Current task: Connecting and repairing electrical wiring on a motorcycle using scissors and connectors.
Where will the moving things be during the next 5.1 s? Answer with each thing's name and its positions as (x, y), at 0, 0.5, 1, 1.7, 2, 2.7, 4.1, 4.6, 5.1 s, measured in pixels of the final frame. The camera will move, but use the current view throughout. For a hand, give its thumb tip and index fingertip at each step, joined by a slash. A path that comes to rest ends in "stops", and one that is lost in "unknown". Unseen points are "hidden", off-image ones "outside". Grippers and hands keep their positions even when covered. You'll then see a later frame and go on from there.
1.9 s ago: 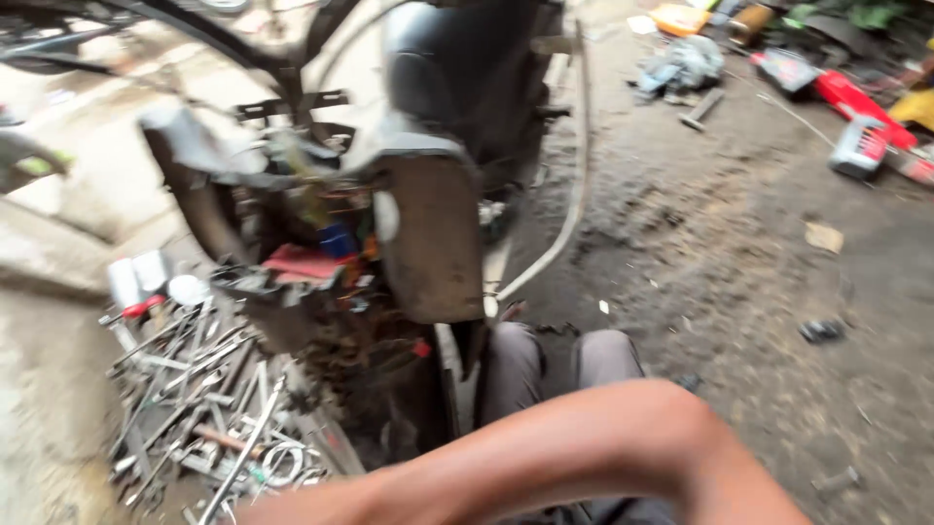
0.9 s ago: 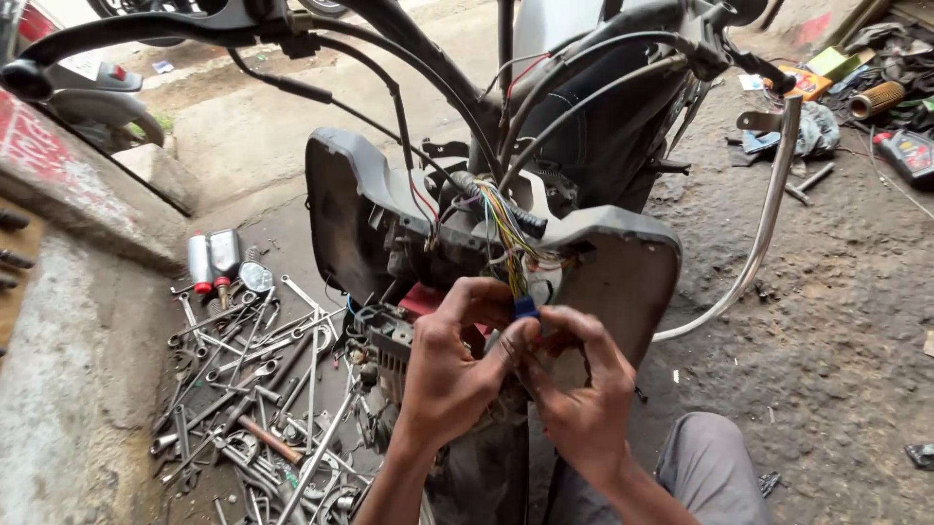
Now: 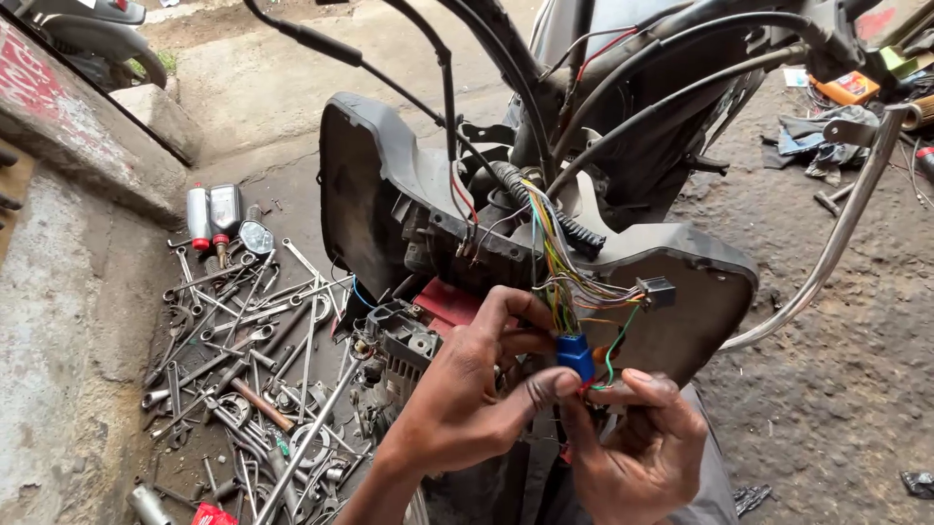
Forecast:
wiring harness with blue connector: (575, 356) (570, 364) (574, 365) (560, 354) (559, 354) (562, 350) (549, 343) (549, 341) (546, 331)
left hand: (573, 379)/(549, 324) (579, 396)/(545, 330) (582, 388)/(545, 331) (569, 377)/(535, 328) (567, 378)/(535, 328) (571, 376)/(531, 331) (563, 365)/(518, 324) (560, 360)/(516, 325) (560, 353)/(519, 318)
right hand: (564, 392)/(637, 376) (565, 396)/(634, 375) (565, 422)/(667, 399) (590, 416)/(643, 369) (592, 408)/(619, 351) (576, 415)/(625, 342) (560, 397)/(572, 380) (563, 389)/(570, 371) (560, 378)/(569, 363)

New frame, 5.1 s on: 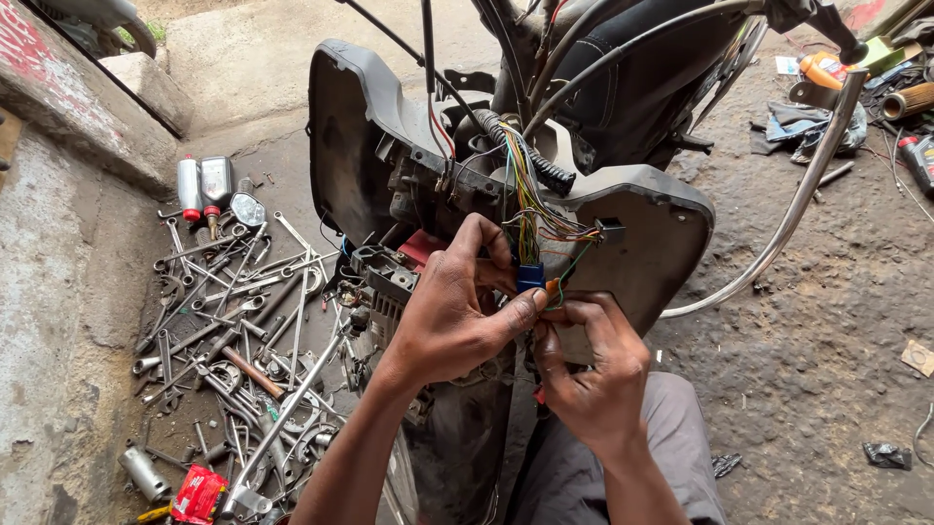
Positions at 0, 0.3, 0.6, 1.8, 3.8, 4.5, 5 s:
wiring harness with blue connector: (530, 277) (528, 274) (528, 276) (517, 263) hidden hidden (317, 326)
short green wire bundle with small connectors: hidden hidden hidden hidden (577, 257) (577, 275) (706, 322)
left hand: (542, 295)/(505, 264) (539, 291)/(502, 263) (543, 296)/(530, 257) (529, 312)/(534, 299) unknown
right hand: (543, 324)/(552, 310) (548, 323)/(551, 319) (570, 322)/(559, 320) (646, 322)/(652, 316) (633, 305)/(634, 303) (589, 278)/(585, 280) (743, 318)/(731, 316)

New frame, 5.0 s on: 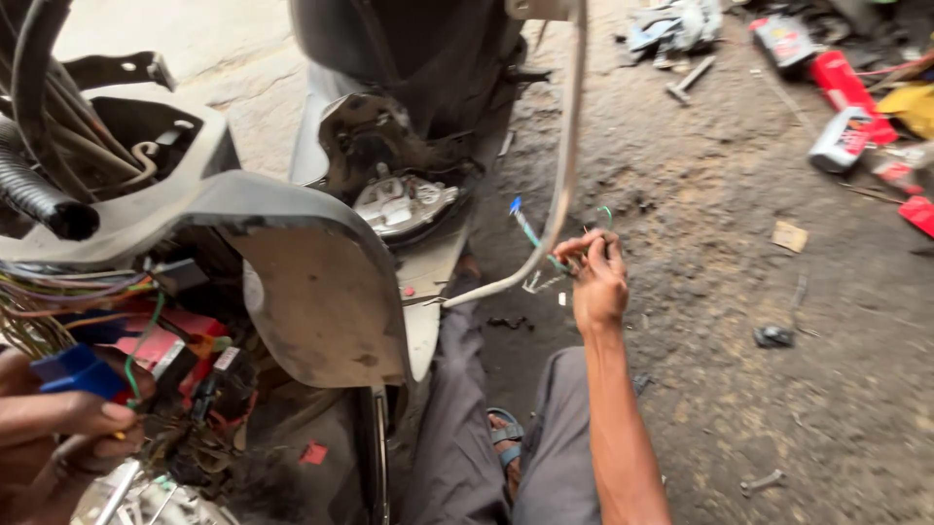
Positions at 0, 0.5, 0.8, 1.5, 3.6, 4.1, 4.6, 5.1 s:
large brass-handled scissors: hidden hidden hidden hidden (606, 392) (606, 392) (602, 396) (753, 347)
wiring harness with blue connector: (80, 373) (70, 316) (36, 339) outside hidden hidden hidden outside
short green wire bundle with small connectors: (552, 255) (609, 505) outside outside hidden hidden hidden hidden
left hand: (52, 423)/(67, 405) (127, 393)/(95, 360) (117, 403)/(97, 384) (82, 440)/(89, 413) unknown
right hand: (602, 238)/(590, 238) (694, 398)/(657, 398) (375, 498)/outside (243, 440)/(177, 451) (602, 388)/(603, 394) (575, 451)/(595, 446) (570, 426)/(591, 425) (722, 322)/(706, 330)

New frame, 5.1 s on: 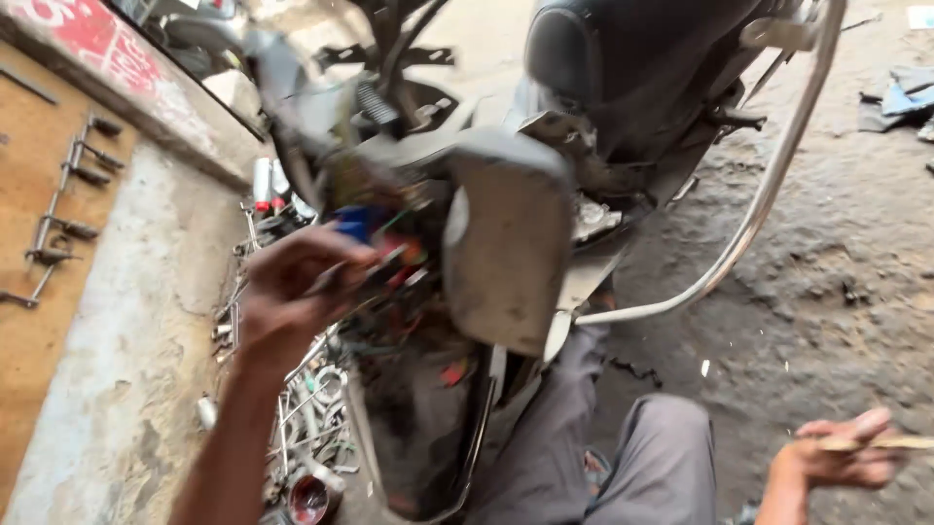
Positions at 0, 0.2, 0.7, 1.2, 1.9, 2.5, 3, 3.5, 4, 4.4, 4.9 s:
large brass-handled scissors: (883, 443) outside (345, 432) (353, 403) (355, 392) (360, 384) (346, 391) (316, 415) (468, 457) outside outside
wiring harness with blue connector: (352, 225) (293, 235) (240, 330) (195, 342) (162, 359) (165, 351) (138, 360) (156, 364) (123, 403) stops
short green wire bundle with small connectors: hidden (321, 370) hidden hidden (292, 423) (300, 420) (279, 430) (280, 427) (273, 439) outside outside
left hand: (347, 278)/(348, 261) (354, 277)/(363, 261) (340, 344)/(345, 325) (321, 358)/(314, 325) (301, 360)/(307, 328) (305, 355)/(302, 329) (288, 366)/(286, 332) (298, 371)/(284, 355) (254, 390)/(244, 294) outside/(220, 411) outside/(208, 461)
right hand: (857, 427)/(836, 433) (855, 410)/(867, 416) (378, 420)/(419, 392) (390, 399)/(419, 369) (385, 387)/(417, 364) (395, 383)/(420, 363) (373, 401)/(412, 375) (387, 439)/(415, 405) (459, 493)/(483, 441) outside/(386, 508) outside/(409, 484)

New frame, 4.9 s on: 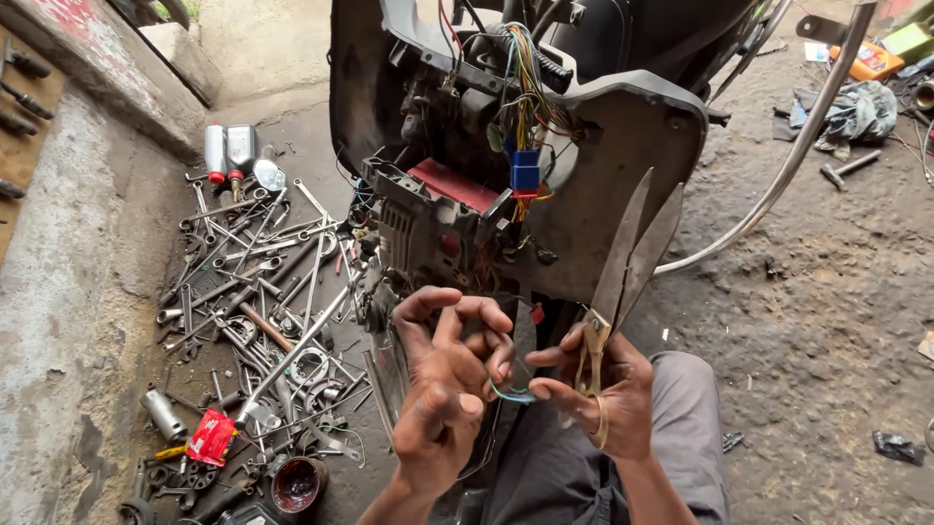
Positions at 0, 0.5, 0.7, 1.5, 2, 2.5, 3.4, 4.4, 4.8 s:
large brass-handled scissors: (601, 318) (655, 335) (686, 354) (593, 361) (599, 360) (604, 366) (603, 368) (624, 388) (614, 377)
short green wire bundle with small connectors: (508, 391) (539, 384) (542, 384) (548, 385) (559, 355) (571, 354) (572, 350) (575, 391) (549, 413)
left hand: (466, 397)/(448, 291) (527, 355)/(518, 318) (534, 352)/(538, 331) (554, 365)/(564, 346) (558, 362)/(564, 349) (557, 373)/(560, 357) (552, 374)/(561, 360) (562, 386)/(596, 380) (550, 374)/(586, 373)
right hand: (542, 382)/(564, 344) (576, 375)/(597, 353) (592, 376)/(622, 359) (573, 373)/(610, 338) (583, 366)/(610, 342) (591, 369)/(622, 343) (582, 386)/(620, 349) (629, 385)/(646, 347) (630, 378)/(647, 346)

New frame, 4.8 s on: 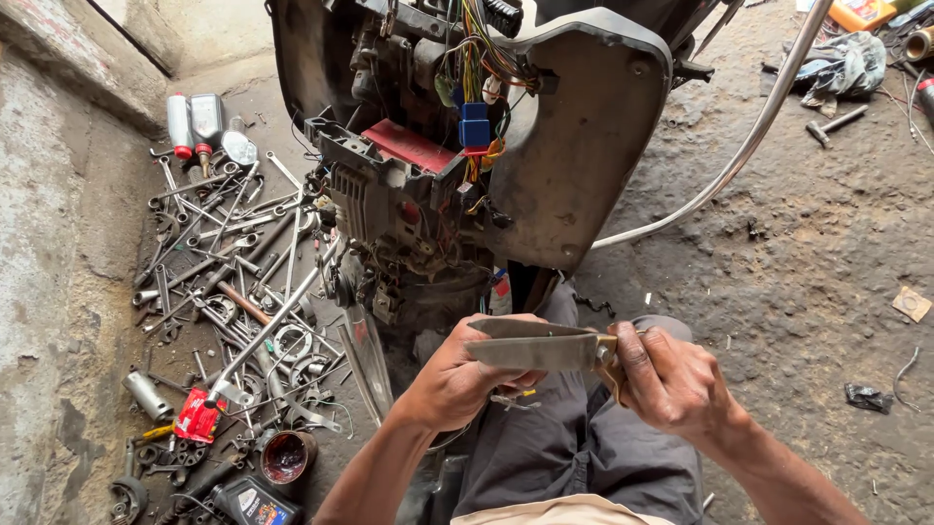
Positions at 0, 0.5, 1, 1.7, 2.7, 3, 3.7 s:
large brass-handled scissors: (593, 351) (595, 360) (591, 357) (678, 341) (655, 324) (651, 321) (611, 356)
wiring harness with blue connector: (474, 125) (474, 125) (474, 125) (474, 125) (474, 125) (474, 125) (472, 156)
short green wire bundle with small connectors: (520, 391) (537, 355) (546, 341) (587, 342) (537, 325) (506, 299) (466, 249)
left hand: (520, 350)/(560, 348) (535, 360)/(541, 365) (535, 369)/(538, 383) (549, 351)/(570, 359) (535, 315)/(535, 322) (501, 307)/(502, 302) (458, 191)/(458, 184)
right hand: (611, 351)/(627, 317) (592, 368)/(618, 328) (603, 358)/(621, 325) (642, 373)/(631, 370) (608, 337)/(607, 337) (670, 312)/(667, 314) (503, 202)/(501, 177)

